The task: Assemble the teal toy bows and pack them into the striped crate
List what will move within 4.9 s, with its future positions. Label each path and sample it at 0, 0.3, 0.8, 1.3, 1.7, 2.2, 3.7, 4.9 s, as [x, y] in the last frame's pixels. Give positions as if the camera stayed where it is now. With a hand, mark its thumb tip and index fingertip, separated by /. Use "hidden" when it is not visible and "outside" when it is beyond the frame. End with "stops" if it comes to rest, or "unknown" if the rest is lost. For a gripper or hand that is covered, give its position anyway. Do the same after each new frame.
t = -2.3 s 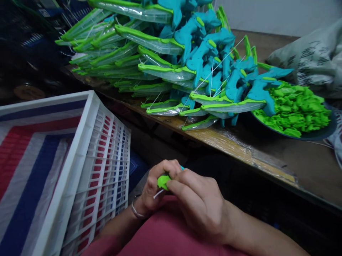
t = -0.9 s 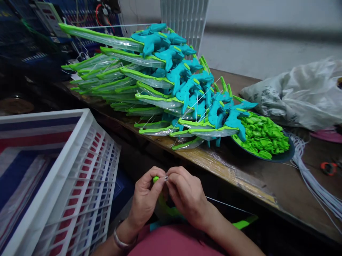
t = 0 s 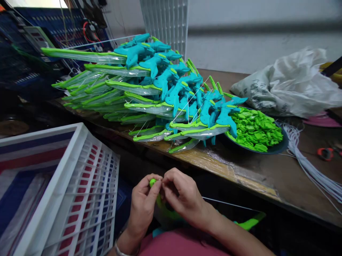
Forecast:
teal and green toy bow: [176, 224] [176, 225] [183, 222] [172, 224] [170, 225] [171, 225] [177, 229] [85, 237]
left hand: [160, 180]/[161, 182] [162, 182]/[162, 184] [163, 187]/[166, 193] [158, 184]/[160, 194] [158, 182]/[161, 190] [160, 181]/[161, 189] [168, 177]/[168, 184] unknown
right hand: [167, 184]/[166, 189] [168, 190]/[164, 193] [169, 187]/[166, 191] [165, 188]/[158, 188] [164, 188]/[159, 188] [164, 187]/[159, 186] [174, 186]/[174, 191] outside

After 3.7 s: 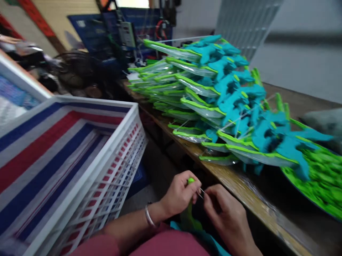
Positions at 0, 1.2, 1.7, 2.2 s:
teal and green toy bow: [200, 236] [123, 193] [31, 220] [103, 218]
white crate with striped lining: [67, 171] [67, 171] [67, 171] [47, 198]
right hand: [205, 194]/[204, 198] outside [24, 240]/[11, 192] [92, 218]/[88, 194]

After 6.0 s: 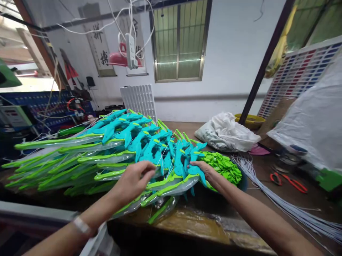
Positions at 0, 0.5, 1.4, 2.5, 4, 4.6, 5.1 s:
teal and green toy bow: [196, 156] [195, 155] [190, 140] [165, 132] hidden outside outside
teal and green toy bow: [180, 155] [180, 155] [177, 163] [178, 148] hidden outside outside
left hand: [152, 170]/[154, 173] [178, 154]/[176, 152] [187, 139]/[184, 144] [157, 121]/[160, 129] unknown
right hand: [188, 159]/[187, 164] [189, 167]/[188, 168] [183, 156]/[180, 159] [181, 155]/[179, 156] unknown

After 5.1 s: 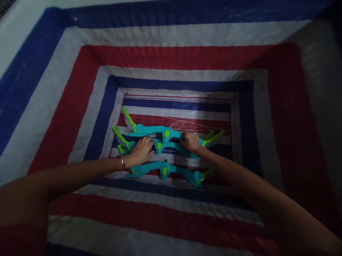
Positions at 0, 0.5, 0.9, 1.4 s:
teal and green toy bow: [159, 146] [165, 153] stops
teal and green toy bow: [167, 134] [178, 141] [168, 135] [165, 138]
right hand: [180, 139]/[184, 135] [190, 149]/[195, 146] [181, 141]/[186, 137] [177, 142]/[181, 139]

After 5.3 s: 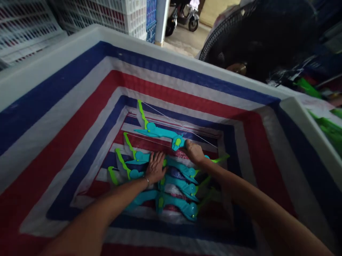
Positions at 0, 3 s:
teal and green toy bow: [178, 142] [167, 148]
left hand: [167, 165]/[165, 154] [170, 153]/[171, 143]
right hand: [180, 148]/[186, 144] [187, 134]/[192, 129]

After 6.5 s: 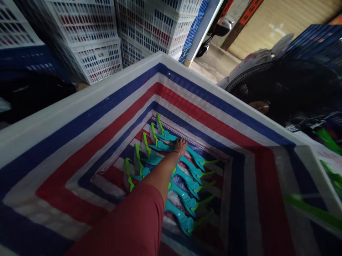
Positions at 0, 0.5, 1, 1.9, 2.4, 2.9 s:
teal and green toy bow: hidden [216, 135] [202, 137] [188, 139] stops
left hand: [188, 150]/[188, 144] [185, 155]/[187, 146] [184, 154]/[185, 148] [183, 155]/[185, 145] stops

